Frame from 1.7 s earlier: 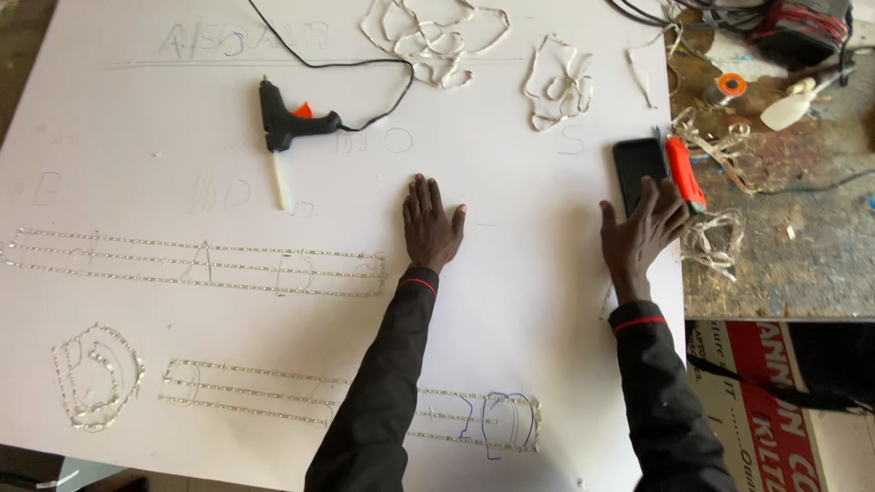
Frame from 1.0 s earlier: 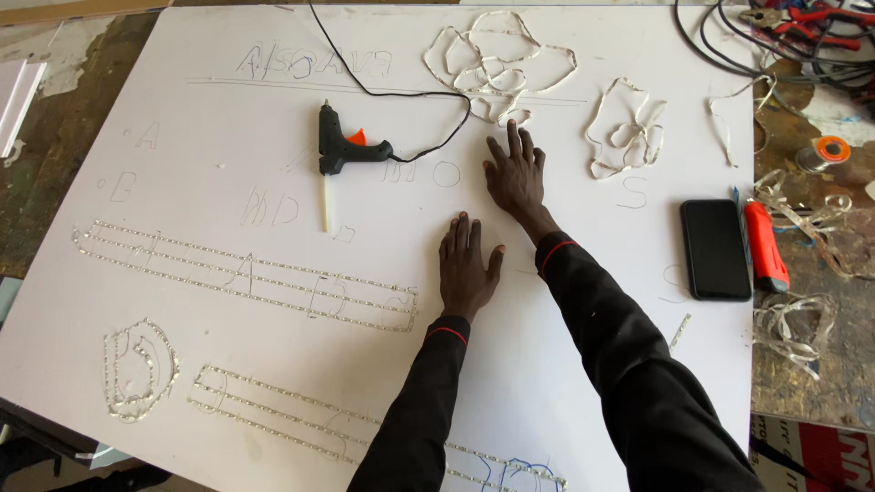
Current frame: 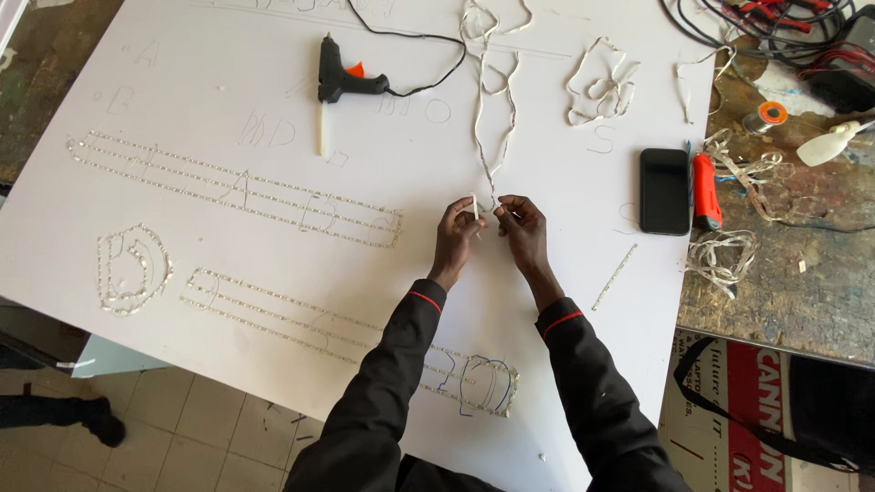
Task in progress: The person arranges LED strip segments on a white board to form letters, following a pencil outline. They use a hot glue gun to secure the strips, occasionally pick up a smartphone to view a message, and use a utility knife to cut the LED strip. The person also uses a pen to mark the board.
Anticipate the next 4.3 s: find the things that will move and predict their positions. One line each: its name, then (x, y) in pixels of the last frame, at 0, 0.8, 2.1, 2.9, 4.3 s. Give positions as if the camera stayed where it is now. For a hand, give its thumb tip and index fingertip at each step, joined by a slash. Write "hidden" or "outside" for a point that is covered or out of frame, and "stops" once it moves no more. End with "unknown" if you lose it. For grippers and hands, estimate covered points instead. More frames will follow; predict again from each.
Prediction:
long white LED strip: (487, 98) (464, 135) (353, 255) (401, 308) (467, 352)
left hand: (486, 224)/(476, 196) (478, 254)/(483, 236) (189, 187)/(215, 165) (157, 209)/(166, 204) (372, 297)/(385, 269)
right hand: (494, 205)/(497, 196) (492, 242)/(495, 229) (613, 336)/(630, 333) (648, 360)/(656, 350) (450, 257)/(440, 251)

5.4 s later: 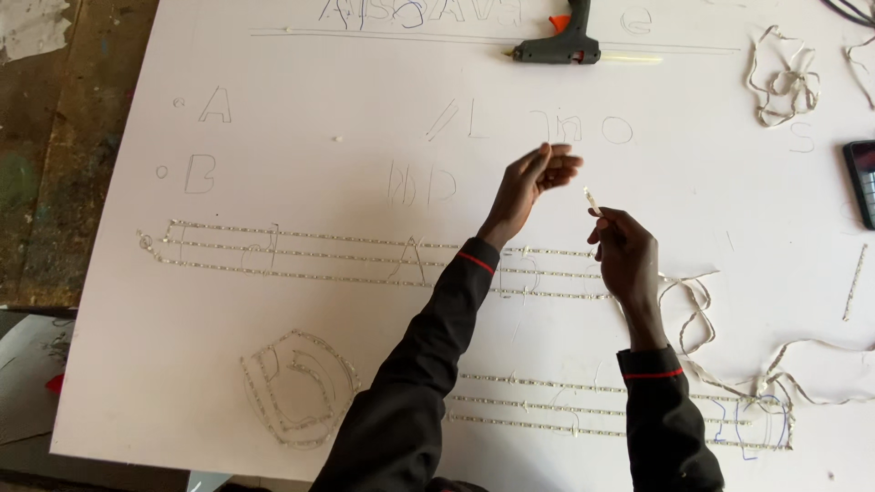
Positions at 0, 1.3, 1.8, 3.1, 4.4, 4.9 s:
long white LED strip: (697, 335) (484, 244) (345, 255) (324, 248) (345, 246) (351, 251)
left hand: (554, 141)/(579, 140) (246, 275)/(252, 268) (152, 213)/(146, 207) (151, 160)/(150, 161) (171, 171)/(158, 158) (171, 176)/(162, 166)
right hand: (602, 227)/(592, 219) (507, 243)/(510, 241) (354, 197)/(352, 171) (193, 192)/(179, 174) (194, 187)/(185, 182) (194, 184)/(195, 180)

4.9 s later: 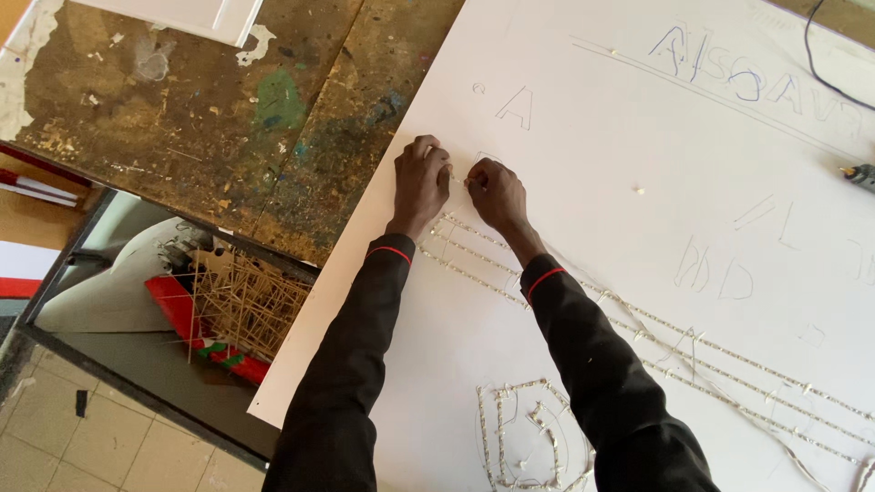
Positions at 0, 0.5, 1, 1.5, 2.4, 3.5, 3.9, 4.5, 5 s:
long white LED strip: (643, 328) (645, 328) (654, 335) (679, 348) (692, 357) (685, 350) (682, 352) (691, 356) (778, 420)
left hand: (455, 168)/(453, 156) (469, 182)/(461, 169) (467, 175)/(459, 174) (468, 176)/(459, 175) (484, 185)/(461, 178) (462, 197)/(461, 175) (457, 196)/(459, 178) (495, 215)/(485, 184) (498, 214)/(488, 185)
right hand: (466, 183)/(468, 179) (466, 186)/(466, 183) (482, 193)/(485, 190) (499, 201)/(510, 204) (503, 203)/(508, 206) (498, 201)/(508, 203) (501, 201)/(509, 203) (501, 202)/(509, 202) (564, 221)/(565, 223)

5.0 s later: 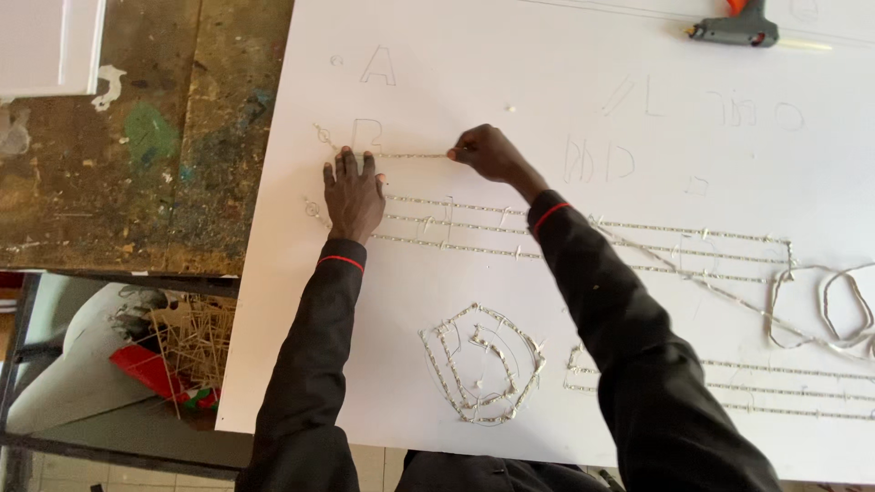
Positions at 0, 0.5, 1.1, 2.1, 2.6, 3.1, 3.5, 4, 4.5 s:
long white LED strip: (670, 267) (783, 294) (754, 274) (743, 265) (750, 271) (755, 272) (744, 265) (746, 267) (751, 269)
left hand: (388, 173)/(370, 150) (394, 166)/(369, 149) (390, 157)/(368, 150) (569, 198)/(542, 169) (439, 166)/(400, 150) (434, 169)/(388, 150) (431, 173)/(389, 153) (430, 172)/(386, 154) (638, 206)/(611, 174)
right hand: (442, 158)/(446, 160) (612, 185)/(614, 193) (609, 178)/(614, 187) (606, 178)/(612, 182) (606, 178)/(612, 185) (617, 173)/(617, 183) (611, 174)/(617, 183) (607, 178)/(612, 185) (605, 179)/(611, 182)

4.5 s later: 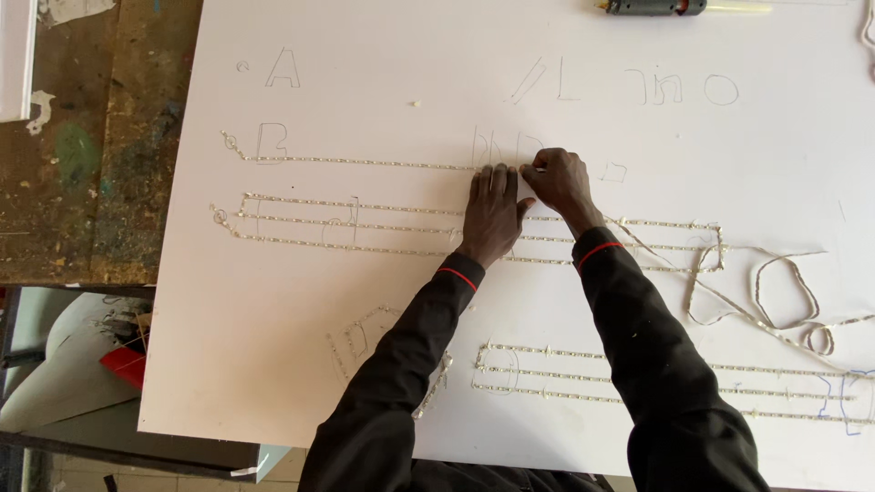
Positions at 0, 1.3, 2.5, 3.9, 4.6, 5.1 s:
long white LED strip: (663, 262) (598, 175) (605, 178) (706, 191) (701, 192) (732, 194)
left hand: (543, 200)/(517, 167) (574, 193)/(528, 164) (644, 208)/(618, 173) (664, 204)/(626, 174) (672, 208)/(642, 177) outside
right hand: (519, 172)/(529, 175) (639, 179)/(649, 190) (641, 178)/(648, 186) (810, 206)/(800, 215) outside outside

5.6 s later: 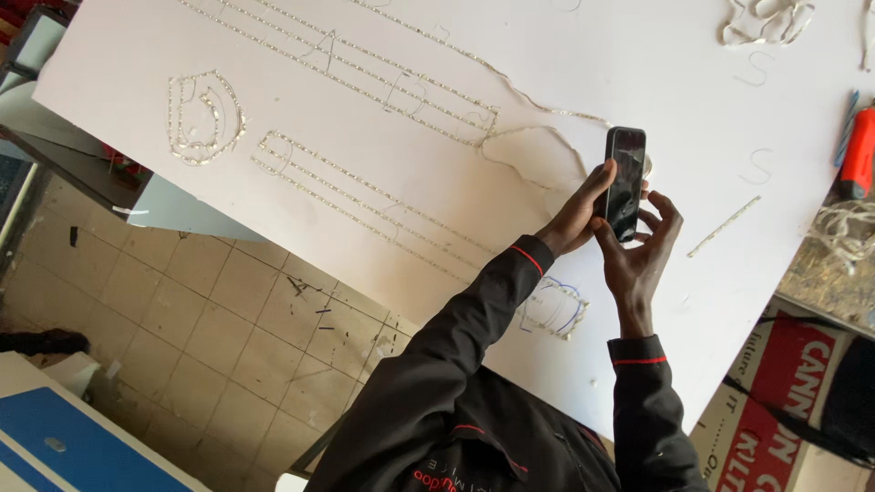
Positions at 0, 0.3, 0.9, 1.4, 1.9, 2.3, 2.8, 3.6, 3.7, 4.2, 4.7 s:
black smartphone: (622, 183) (610, 193) (586, 203) (586, 207) (587, 211) (593, 217) (603, 223) (612, 228) stops
left hand: (633, 154)/(631, 153) (606, 170)/(620, 165) (570, 167)/(624, 194) (573, 171)/(625, 203) (584, 186)/(627, 202) (584, 185)/(618, 191) (596, 192)/(631, 203) (607, 195)/(653, 215) (605, 191)/(652, 215) (600, 192)/(644, 203) (600, 192)/(641, 199)
right hand: (594, 226)/(656, 203) (566, 236)/(626, 209) (605, 235)/(625, 223) (610, 235)/(634, 220) (606, 237)/(623, 227) (597, 240)/(614, 223) (599, 244)/(623, 219) (605, 249)/(662, 219) (606, 248)/(663, 217) (597, 250)/(660, 215) (590, 247)/(660, 211)

